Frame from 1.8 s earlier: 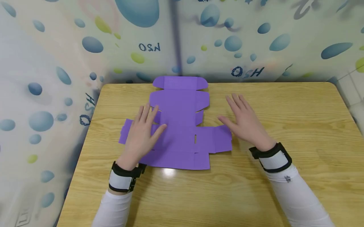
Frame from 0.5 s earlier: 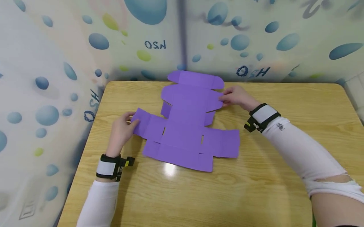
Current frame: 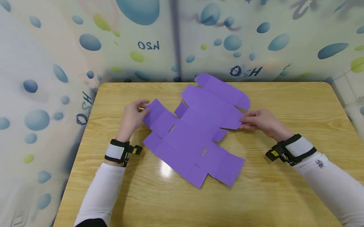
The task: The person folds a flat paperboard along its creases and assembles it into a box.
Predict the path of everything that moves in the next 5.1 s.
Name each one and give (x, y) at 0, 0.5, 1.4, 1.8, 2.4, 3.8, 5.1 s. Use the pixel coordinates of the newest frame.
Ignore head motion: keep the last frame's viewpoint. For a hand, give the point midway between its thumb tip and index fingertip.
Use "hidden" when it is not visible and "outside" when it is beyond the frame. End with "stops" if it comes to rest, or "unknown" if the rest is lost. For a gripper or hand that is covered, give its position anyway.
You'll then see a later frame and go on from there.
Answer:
purple paperboard box blank: (200, 124) (203, 127) (209, 124) (214, 126) (214, 126) (213, 123) (211, 119)
left hand: (154, 105) (154, 102) (162, 132) (169, 114) (170, 124) (162, 117) (169, 105)
right hand: (243, 118) (255, 118) (253, 100) (269, 120) (267, 100) (269, 131) (255, 141)

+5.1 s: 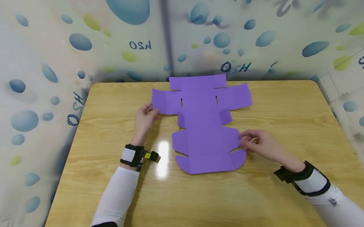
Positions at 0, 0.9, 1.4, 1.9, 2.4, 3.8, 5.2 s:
purple paperboard box blank: (203, 119) (202, 120) (199, 121) (197, 120) (198, 123) (198, 122) (194, 125)
right hand: (245, 139) (251, 93) (249, 97) (249, 98) (249, 97) (193, 124) (186, 128)

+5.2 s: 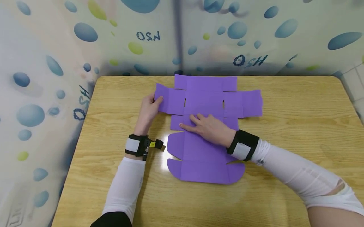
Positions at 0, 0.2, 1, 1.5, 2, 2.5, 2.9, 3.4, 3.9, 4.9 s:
left hand: (168, 98) (170, 98) (173, 109) (173, 109) (174, 109) (174, 111) (176, 109) (173, 108) (176, 108) (177, 108)
right hand: (195, 126) (194, 126) (198, 125) (223, 128) (238, 129) (239, 128) (240, 128) (240, 128) (240, 128) (253, 123)

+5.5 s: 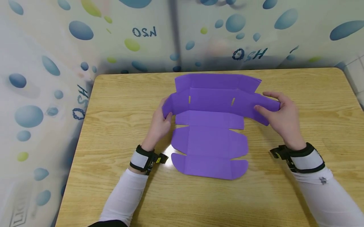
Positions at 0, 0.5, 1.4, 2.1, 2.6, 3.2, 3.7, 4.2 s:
right hand: (264, 101) (253, 109) (246, 108) (246, 80) (234, 82) (233, 91) (230, 93) (228, 95)

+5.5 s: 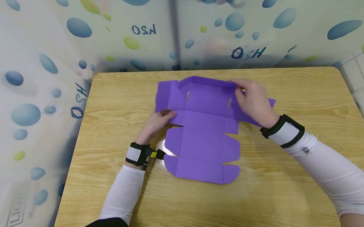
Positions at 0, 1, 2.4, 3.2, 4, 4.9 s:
left hand: (179, 111) (173, 114) (178, 119) (178, 119) (183, 119) (196, 111)
right hand: (238, 84) (230, 87) (238, 84) (243, 127) (236, 117) (235, 71)

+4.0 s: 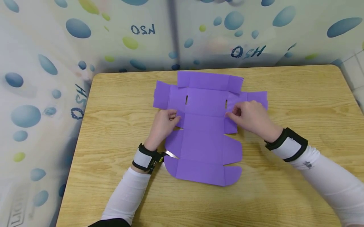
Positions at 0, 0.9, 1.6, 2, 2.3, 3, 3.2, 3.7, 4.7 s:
purple paperboard box blank: (204, 124) (208, 116) (209, 112) (210, 113) (210, 113) (209, 112) (208, 111) (208, 111) (207, 116)
left hand: (183, 119) (196, 110) (221, 147) unknown
right hand: (236, 116) (235, 71) (240, 70) (245, 99) (244, 102) (240, 94) (238, 90) (238, 91) (234, 96)

